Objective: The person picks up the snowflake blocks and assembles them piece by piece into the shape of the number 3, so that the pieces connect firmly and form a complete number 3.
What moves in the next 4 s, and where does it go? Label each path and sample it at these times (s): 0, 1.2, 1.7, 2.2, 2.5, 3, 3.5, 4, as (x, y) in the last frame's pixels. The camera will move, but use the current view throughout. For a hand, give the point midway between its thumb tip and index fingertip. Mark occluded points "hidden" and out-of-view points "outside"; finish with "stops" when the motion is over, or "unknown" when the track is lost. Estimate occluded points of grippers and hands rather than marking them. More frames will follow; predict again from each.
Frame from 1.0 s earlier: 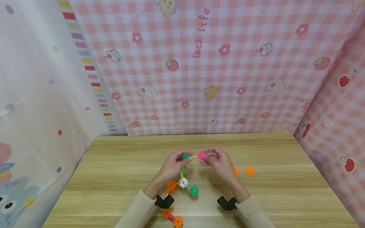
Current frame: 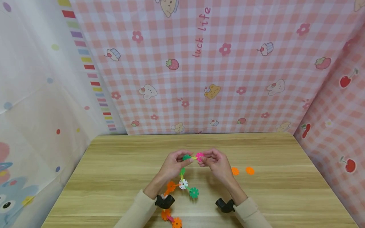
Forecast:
pink snowflake block: (200, 156) (198, 157) (195, 154) (190, 150) (191, 151) (192, 151) stops
light green snowflake block: (230, 180) (230, 180) (230, 180) (230, 180) (230, 179) (231, 180) (227, 177) (212, 162)
left hand: (192, 155) (193, 155) (191, 152) (187, 149) (187, 150) (188, 150) (189, 149) (191, 151)
right hand: (200, 154) (202, 154) (219, 162) (226, 171) (225, 175) (226, 177) (223, 172) (210, 159)

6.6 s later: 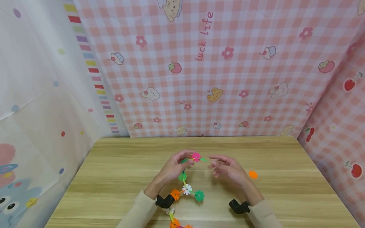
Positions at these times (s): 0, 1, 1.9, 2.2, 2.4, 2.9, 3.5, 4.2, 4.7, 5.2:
multicolored snowflake block assembly: (187, 189) (185, 189) (184, 190) (183, 191) (184, 191) (184, 191) (185, 193) (184, 193) (185, 194) (185, 196)
orange snowflake block: (237, 172) (237, 172) (235, 171) (220, 168) (213, 164) (205, 159) (205, 161) stops
right hand: (209, 158) (228, 168) (231, 169) (218, 163) (211, 160) (204, 156) stops

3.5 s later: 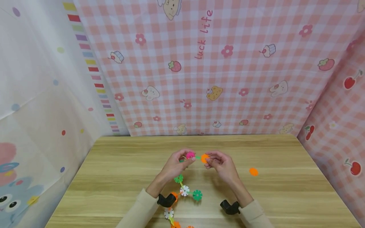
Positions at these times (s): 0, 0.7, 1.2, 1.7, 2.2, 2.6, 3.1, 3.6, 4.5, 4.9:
brown snowflake block: hidden hidden hidden hidden hidden (224, 164) (223, 165) (226, 167) (207, 161) (206, 162)
right hand: (204, 155) (204, 156) (204, 157) (203, 157) (216, 156) (221, 160) (221, 162) (224, 163) (207, 159) (204, 160)

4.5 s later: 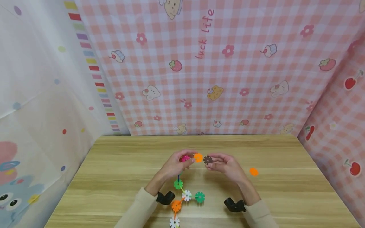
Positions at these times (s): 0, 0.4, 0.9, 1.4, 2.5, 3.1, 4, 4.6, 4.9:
brown snowflake block: (208, 160) (206, 162) (205, 160) (205, 159) (204, 159) (203, 159) (204, 159) (200, 159) (199, 158)
right hand: (207, 158) (205, 159) (205, 158) (205, 157) (204, 157) (202, 157) (207, 156) (246, 161) (250, 168)

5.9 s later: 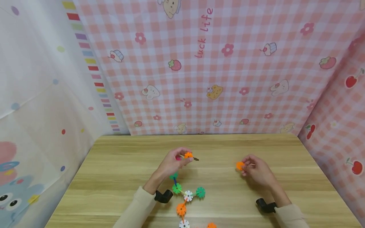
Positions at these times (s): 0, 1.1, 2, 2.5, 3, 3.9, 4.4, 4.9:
multicolored snowflake block assembly: (188, 196) (189, 196) (189, 197) (189, 197) (189, 197) (193, 193) (200, 179) (205, 168)
pink snowflake block: hidden (180, 158) (180, 160) hidden hidden (181, 162) (186, 157) (194, 152)
orange snowflake block: (188, 155) (190, 155) (191, 156) (190, 156) (188, 155) (189, 153) (191, 143) (194, 138)
brown snowflake block: (196, 159) (198, 159) (197, 160) (196, 159) (195, 159) (195, 153) (196, 142) (198, 136)
orange snowflake block: (240, 166) (204, 162) (202, 162) (201, 161) (201, 161) (200, 154) (199, 141) (197, 133)
left hand: (191, 154) (193, 155) (194, 156) (194, 156) (192, 155) (188, 147) (187, 143) (190, 143)
right hand: (239, 163) (205, 158) (203, 159) (202, 158) (205, 161) (195, 165) (188, 158) (192, 155)

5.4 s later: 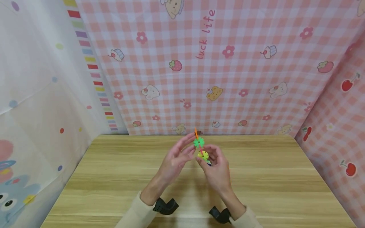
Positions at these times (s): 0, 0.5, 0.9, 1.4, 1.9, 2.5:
multicolored snowflake block assembly: (205, 158) (203, 169) (201, 176) (204, 176) (202, 177) (201, 176)
pink snowflake block: (201, 150) (206, 146) (212, 145) (215, 144) (209, 147) (206, 150)
light green snowflake block: (199, 142) (200, 140) (204, 141) (209, 141) (204, 145) (200, 150)
orange snowflake block: (197, 136) (195, 133) (198, 136) (202, 138) (199, 143) (195, 148)
brown snowflake block: (199, 133) (190, 134) (191, 138) (196, 140) (194, 145) (190, 151)
orange snowflake block: (196, 132) (186, 132) (184, 138) (190, 141) (189, 146) (187, 154)
left hand: (192, 143) (187, 135) (187, 137) (190, 139) (189, 144) (185, 149)
right hand: (198, 151) (202, 150) (210, 148) (213, 146) (208, 149) (206, 149)

